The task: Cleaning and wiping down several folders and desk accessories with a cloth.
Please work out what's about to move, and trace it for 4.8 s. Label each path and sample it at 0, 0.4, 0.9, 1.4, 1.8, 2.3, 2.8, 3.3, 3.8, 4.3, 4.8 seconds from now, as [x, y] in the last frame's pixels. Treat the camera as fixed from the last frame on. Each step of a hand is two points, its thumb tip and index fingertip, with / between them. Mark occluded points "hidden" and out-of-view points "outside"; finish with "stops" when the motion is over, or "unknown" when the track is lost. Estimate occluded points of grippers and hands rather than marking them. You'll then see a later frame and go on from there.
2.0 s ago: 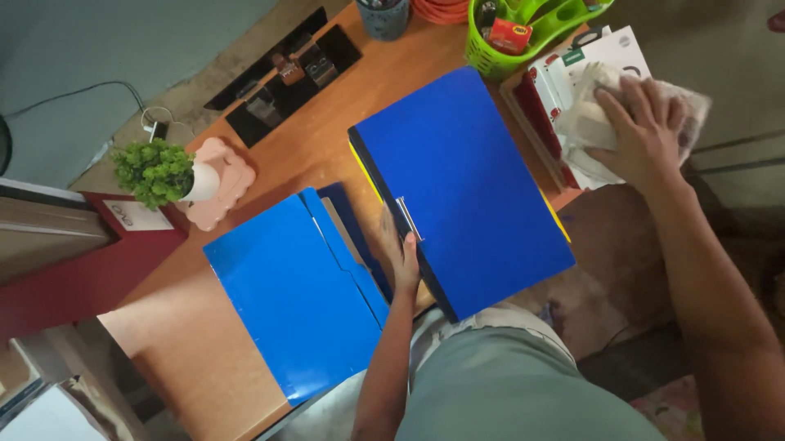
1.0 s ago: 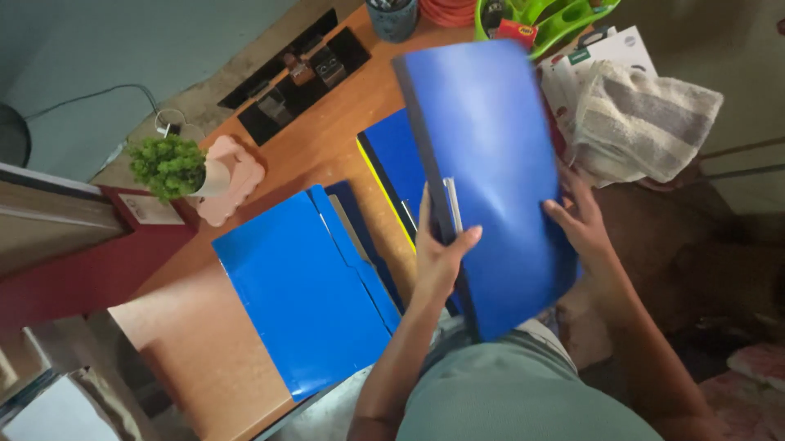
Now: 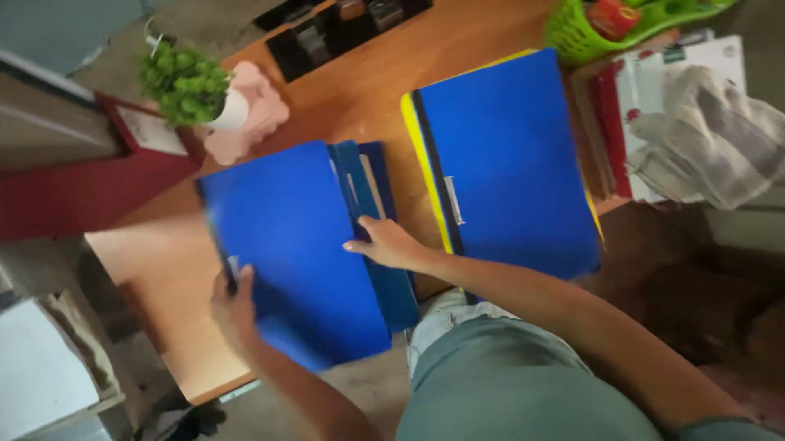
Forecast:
striped beige and grey cloth: [711, 140] [711, 140] [745, 147] [704, 167] [718, 206] [555, 225] [485, 133] [515, 209] [497, 161] [524, 190] [564, 188]
left hand: [251, 269]/[235, 267] [262, 259]/[248, 257] [442, 199]/[423, 171] [471, 196]/[440, 167] [469, 196]/[435, 167] [471, 197]/[439, 167] [436, 194]/[428, 174] [437, 195]/[428, 171] [449, 210]/[439, 178] stops
right hand: [348, 248]/[364, 231] [356, 241]/[372, 227] [626, 176]/[705, 121] [731, 174]/[733, 163] [772, 231]/[772, 222] [569, 265]/[582, 238] [441, 170]/[438, 123] [476, 244]/[472, 198] [455, 191]/[451, 140] [481, 204]/[489, 155] [520, 189]/[539, 141]

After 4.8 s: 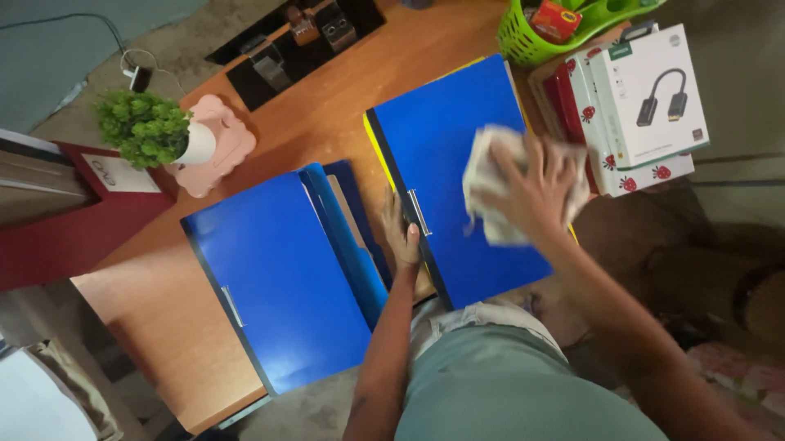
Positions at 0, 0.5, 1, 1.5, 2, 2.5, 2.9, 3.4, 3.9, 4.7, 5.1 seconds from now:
striped beige and grey cloth: [525, 186] [430, 119] [548, 248] [503, 239] [469, 108] [478, 243] [485, 248] [520, 244] [500, 208] [488, 249] [469, 199]
left hand: [418, 226]/[399, 191] [415, 225]/[399, 191] [418, 223]/[401, 188] [414, 226]/[401, 189] [410, 224]/[400, 189] [409, 226]/[399, 190] [420, 216]/[395, 185] [493, 244]/[488, 223] [459, 230]/[450, 223] [468, 254]/[454, 220] [428, 178]/[404, 143]
right hand: [478, 195]/[488, 149] [387, 145]/[388, 96] [502, 261]/[506, 217] [453, 265]/[438, 228] [410, 114]/[420, 69] [471, 260]/[481, 216] [522, 249]/[532, 230] [560, 257]/[551, 223] [510, 175]/[505, 156] [512, 222]/[498, 200] [459, 185]/[487, 133]

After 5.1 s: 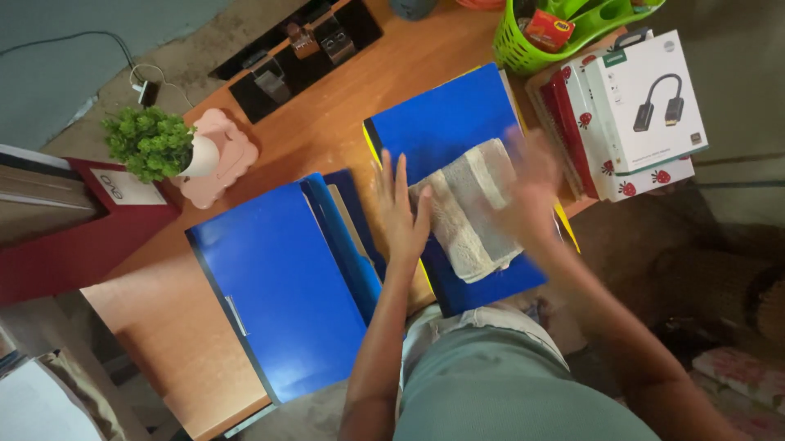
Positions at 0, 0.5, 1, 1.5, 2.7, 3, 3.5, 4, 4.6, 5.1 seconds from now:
striped beige and grey cloth: [472, 211] [440, 123] [479, 137] [475, 232] [486, 216] [456, 126] [503, 237] [513, 212] [498, 144] [513, 225]
left hand: [431, 191]/[406, 157] [401, 197]/[377, 173] [402, 195]/[383, 170] [386, 195]/[380, 167] [399, 187]/[382, 164] [407, 187]/[382, 165] [408, 182]/[385, 163] [410, 185]/[387, 166] [410, 182]/[390, 165] [410, 181]/[400, 169]
right hand: [461, 197]/[487, 145] [389, 136]/[393, 93] [433, 146]/[437, 100] [429, 244]/[422, 206] [445, 226]/[444, 188] [411, 128]/[418, 86] [459, 237]/[465, 199] [473, 231]/[475, 182] [455, 163]/[458, 114] [474, 245]/[468, 203]

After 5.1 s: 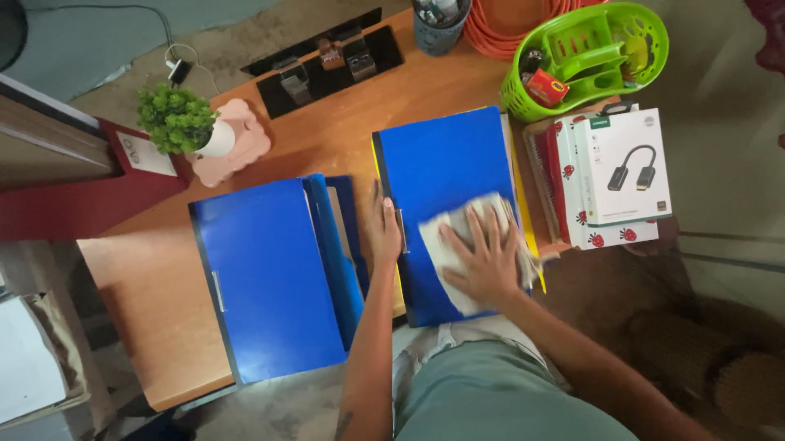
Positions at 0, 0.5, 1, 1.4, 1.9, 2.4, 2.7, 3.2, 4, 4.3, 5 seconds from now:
striped beige and grey cloth: [478, 252] [455, 157] [458, 253] [430, 167] [422, 203] [486, 174] [465, 279] [451, 167] [411, 178] [410, 160] [455, 185]
left hand: [393, 197]/[387, 185] [389, 199]/[386, 180] [393, 195]/[389, 177] [385, 199]/[369, 183] [456, 194]/[430, 152] [518, 179]/[514, 136] [500, 295]/[502, 247] [485, 167]/[475, 123] [435, 172]/[419, 133] [439, 154]/[418, 114] [489, 183]/[474, 139]
right hand: [441, 265]/[441, 225] [417, 170]/[423, 127] [423, 276]/[415, 236] [396, 188]/[393, 145] [490, 210]/[501, 178] [541, 203]/[543, 197] [543, 232]/[538, 213] [525, 247]/[527, 220] [517, 241]/[524, 216] [518, 242]/[522, 216] [518, 243]/[517, 227]

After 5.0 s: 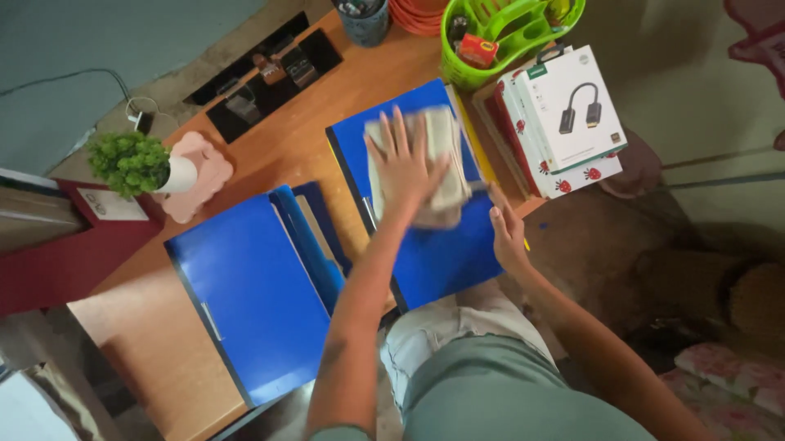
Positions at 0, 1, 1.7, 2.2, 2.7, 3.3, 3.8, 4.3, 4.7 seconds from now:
striped beige and grey cloth: [417, 167] [379, 168] [381, 125] [452, 250] [383, 174] [453, 238] [526, 199] [575, 120] [575, 120]
left hand: [449, 157]/[424, 118] [403, 156]/[373, 120] [409, 113]/[383, 74] [487, 249]/[470, 201] [409, 162]/[382, 128] [484, 226]/[460, 189] [418, 215]/[381, 188] [386, 226]/[355, 210] [384, 222]/[354, 205]
right hand: [492, 209]/[488, 194] [484, 214]/[484, 187] [484, 214]/[487, 185] [484, 217]/[491, 191] [483, 214]/[486, 185] [486, 216]/[490, 192] [558, 193]/[572, 161] [610, 108]/[639, 65] [476, 230]/[494, 194]

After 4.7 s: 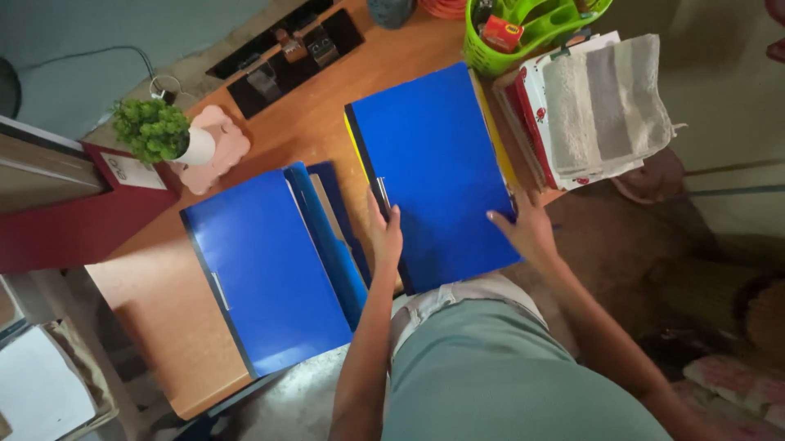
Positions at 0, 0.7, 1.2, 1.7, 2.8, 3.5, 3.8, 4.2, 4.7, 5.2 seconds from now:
striped beige and grey cloth: [606, 108] [606, 108] [606, 108] [606, 108] [606, 108] [471, 179] [469, 199] [428, 127] [480, 216] [423, 133]
royal blue folder with black spine: [439, 178] [449, 173] [445, 164] [288, 237] [265, 261] stops
left hand: [399, 203]/[370, 184] [435, 216]/[397, 183] [417, 244]/[384, 207] [245, 268]/[245, 279] [400, 203]/[366, 184] [415, 200]/[382, 185] [395, 197]/[382, 178] stops
right hand: [491, 216]/[512, 181] [499, 215]/[516, 182] [506, 203]/[514, 172] [339, 252]/[348, 228] [544, 143]/[569, 103] [488, 218]/[476, 192] [426, 214]/[421, 172] [380, 140]/[383, 99] [438, 249]/[426, 212] [379, 157]/[373, 118]

